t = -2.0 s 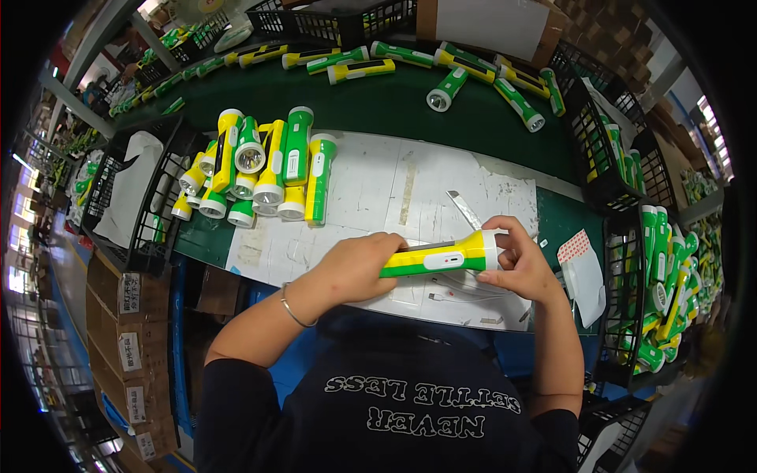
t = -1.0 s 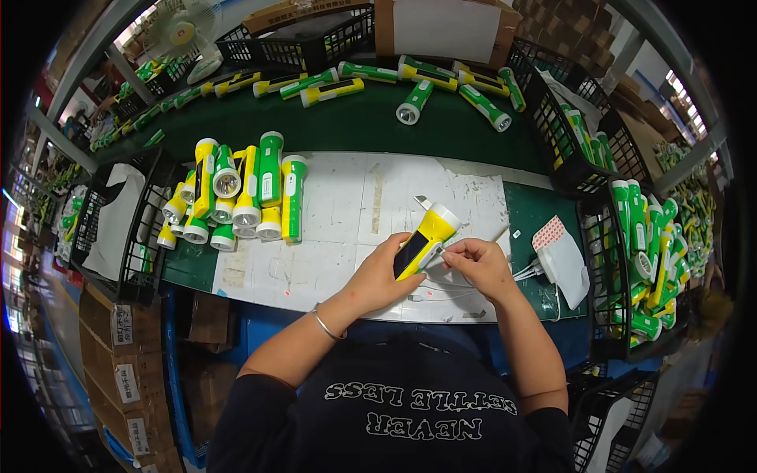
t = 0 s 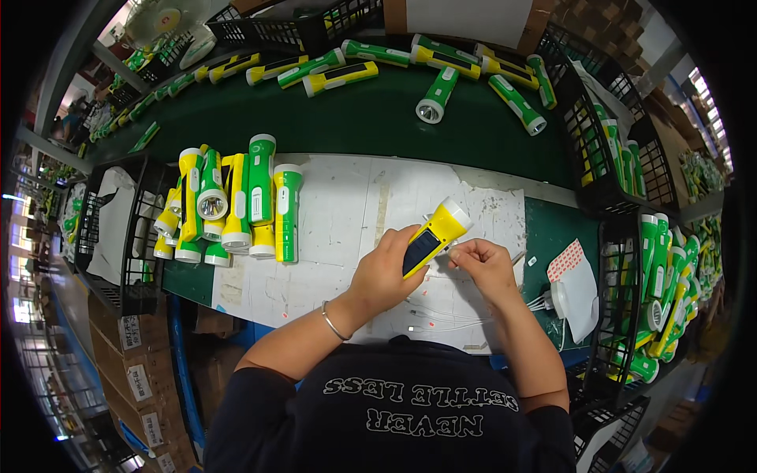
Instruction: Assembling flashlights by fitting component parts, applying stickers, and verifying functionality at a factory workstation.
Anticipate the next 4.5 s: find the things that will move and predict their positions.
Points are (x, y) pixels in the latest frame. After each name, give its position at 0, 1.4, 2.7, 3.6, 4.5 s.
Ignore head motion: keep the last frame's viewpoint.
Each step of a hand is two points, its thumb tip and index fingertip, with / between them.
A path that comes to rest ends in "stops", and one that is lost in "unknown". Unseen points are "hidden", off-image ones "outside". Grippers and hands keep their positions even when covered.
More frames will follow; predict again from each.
green and yellow flashlight: (431, 242) (612, 146) stops
green and yellow flashlight: (438, 95) (444, 91) (433, 247) (438, 256) (412, 253)
white charging cable: (487, 290) (464, 302) hidden hidden (471, 301)
left hand: (422, 267)/(418, 229) (432, 114)/(436, 97) (430, 223)/(442, 223) (440, 275)/(441, 238) (415, 286)/(407, 247)
right hand: (451, 256)/(450, 253) (578, 167)/(588, 153) (444, 278)/(452, 277) (458, 261)/(462, 216) (430, 275)/(437, 262)

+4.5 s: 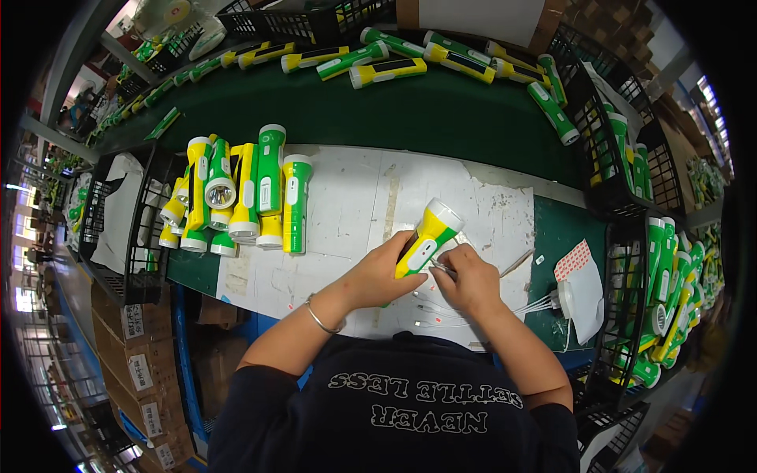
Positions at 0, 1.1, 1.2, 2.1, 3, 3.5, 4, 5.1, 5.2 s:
green and yellow flashlight: (422, 247) (442, 239) (437, 236) (458, 270) (441, 311) (431, 305) (428, 294) (493, 198) (504, 174)
left hand: (424, 280)/(418, 242) (432, 262)/(431, 222) (431, 259)/(426, 220) (440, 300)/(445, 262) (448, 342)/(449, 320) (431, 336)/(446, 321) (427, 256)/(466, 305) (439, 208)/(484, 167) (432, 170)/(472, 128)
right hand: (439, 271)/(446, 258) (458, 250)/(456, 252) (459, 259)/(457, 259) (494, 237)/(492, 239) (477, 262)/(476, 273) (474, 260)/(472, 269) (480, 239)/(471, 254) (579, 235)/(571, 194) (647, 243)/(606, 178)

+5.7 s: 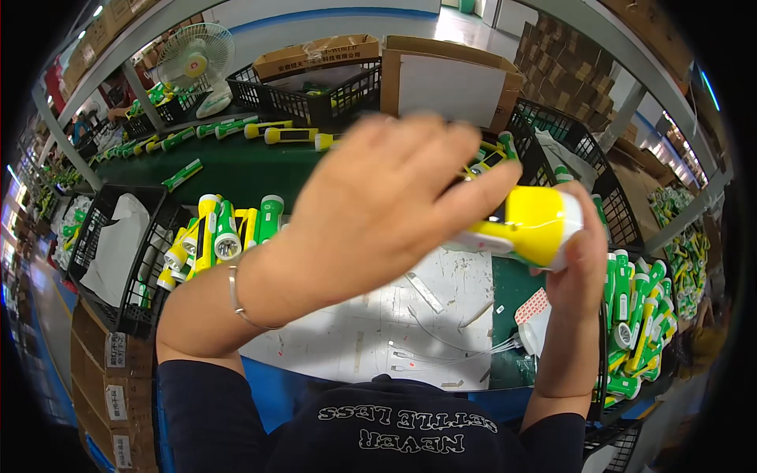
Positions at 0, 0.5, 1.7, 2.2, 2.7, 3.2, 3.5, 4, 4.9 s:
green and yellow flashlight: (483, 221) (409, 295) (569, 205) stops
green and yellow flashlight: (510, 194) (510, 194) (514, 201) (443, 289) (411, 307) (410, 312) (400, 307) (404, 309) (409, 296)
left hand: (441, 201)/(504, 168) (412, 267)/(431, 281) (406, 277)/(423, 278) (444, 298)/(444, 267) (402, 289)/(429, 293) (402, 281)/(428, 291) (402, 280)/(419, 290) (405, 281)/(418, 293) (412, 280)/(415, 272)
right hand: (586, 242)/(543, 185) (439, 309)/(435, 315) (520, 218)/(533, 203) (470, 267)/(475, 255) (452, 295)/(443, 295) (452, 306)/(443, 307) (448, 307)/(439, 309) (436, 322)/(435, 326) (407, 326)/(432, 330)

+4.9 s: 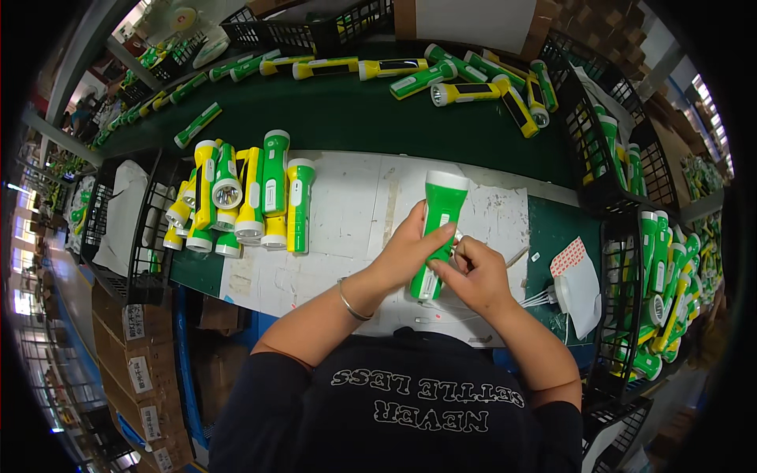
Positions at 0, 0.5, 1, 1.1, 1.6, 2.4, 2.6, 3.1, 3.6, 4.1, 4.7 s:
green and yellow flashlight: (438, 236) (444, 243) (434, 253) (425, 258) (430, 236) (433, 229) (474, 261) (450, 257) (451, 257) (438, 249) (465, 232)
white charging cable: (476, 295) (476, 295) (476, 295) (476, 295) (489, 285) hidden hidden hidden hidden hidden hidden
left hand: (442, 218)/(445, 209) (450, 260)/(446, 226) (392, 276)/(399, 246) (413, 282)/(417, 246) (431, 269)/(425, 219) (435, 257)/(430, 213) (456, 285)/(463, 243) (438, 289)/(444, 257) (453, 288)/(453, 242) (444, 223)/(455, 228) (468, 207)/(477, 210)
right hand: (435, 273)/(463, 278) (470, 249)/(471, 209) (480, 280)/(486, 223) (465, 272)/(470, 221) (458, 255)/(460, 253) (487, 256)/(489, 245) (504, 231)/(499, 226) (475, 233)/(471, 235) (477, 221)/(473, 228) (458, 275)/(454, 289) (462, 267)/(458, 273)

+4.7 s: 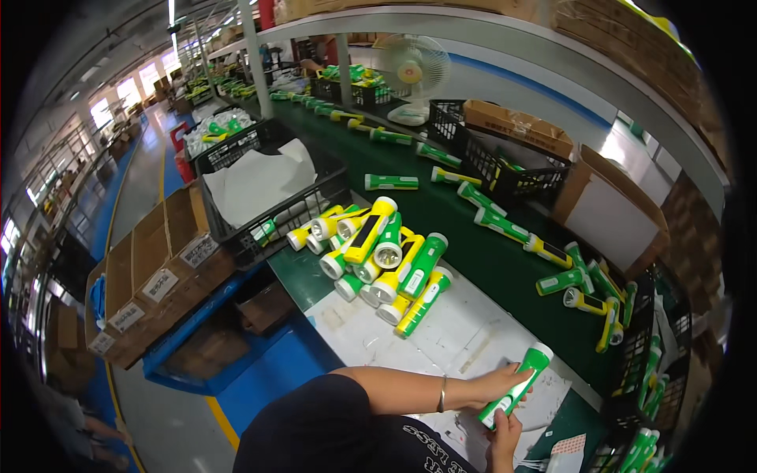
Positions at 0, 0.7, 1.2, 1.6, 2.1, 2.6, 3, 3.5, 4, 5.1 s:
green and yellow flashlight: (516, 385) (656, 358) (656, 375) (657, 373) (657, 377) (659, 384) (659, 384) (659, 384) (659, 384) hidden
green and yellow flashlight: (562, 281) (562, 281) (562, 281) (562, 281) (562, 281) (562, 281) (558, 286) (542, 347) (502, 388) (498, 390)
black plastic crate with cardboard: (503, 151) (503, 151) (497, 154) (490, 160) (483, 156) stops
left hand: (529, 370)/(531, 375) (516, 282)/(514, 265) (501, 195)/(497, 183) (489, 183)/(480, 169) (523, 257)/(513, 241) (546, 277)/(548, 252) (529, 305)/(535, 278) (523, 330)/(537, 345) (502, 366)/(511, 379) (498, 370)/(503, 380)
right hand: (496, 410)/(489, 414) (646, 369)/(654, 377) (639, 384)/(656, 377) (642, 384)/(658, 376) (641, 378)/(656, 373) (642, 375)/(652, 372) (644, 372)/(653, 370) (561, 382)/(564, 376) (468, 421)/(459, 417) (472, 423)/(479, 424)

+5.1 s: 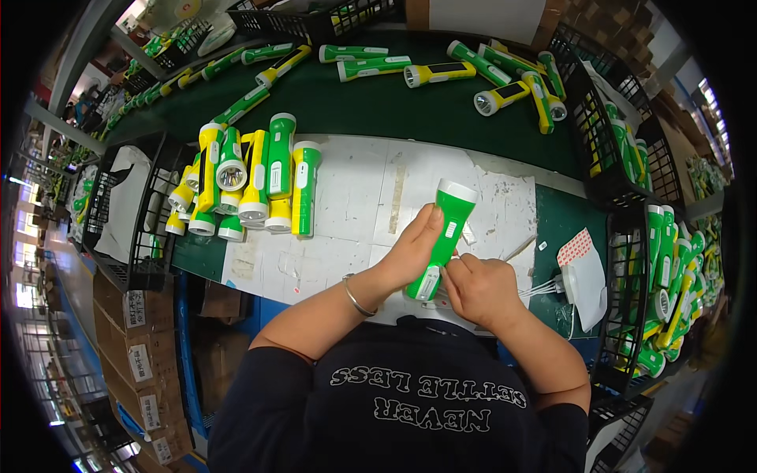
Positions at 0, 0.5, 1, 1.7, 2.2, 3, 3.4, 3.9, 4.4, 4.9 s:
green and yellow flashlight: (441, 240) (437, 235) (429, 250) (429, 232) (444, 229) (452, 232) (454, 235) (428, 197) (458, 193) (621, 126)
white charging cable: (477, 282) (477, 282) (477, 282) (483, 285) (495, 278) (497, 278) (497, 279) (493, 275) (489, 271) (484, 266)
left hand: (435, 212)/(453, 219) (451, 217)/(451, 210) (403, 265)/(415, 236) (430, 265)/(424, 222) (449, 262)/(440, 220) (452, 265)/(444, 220) (453, 268)/(446, 217) (452, 239)/(418, 167) (440, 233)/(418, 164) (420, 214)/(399, 159)
right hand: (445, 286)/(454, 284) (453, 255)/(481, 268) (481, 275)/(483, 227) (455, 253)/(464, 244) (474, 252)/(474, 243) (472, 251)/(472, 263) (476, 245)/(477, 263) (468, 264)/(476, 245) (463, 270)/(472, 246) (617, 141)/(635, 140)

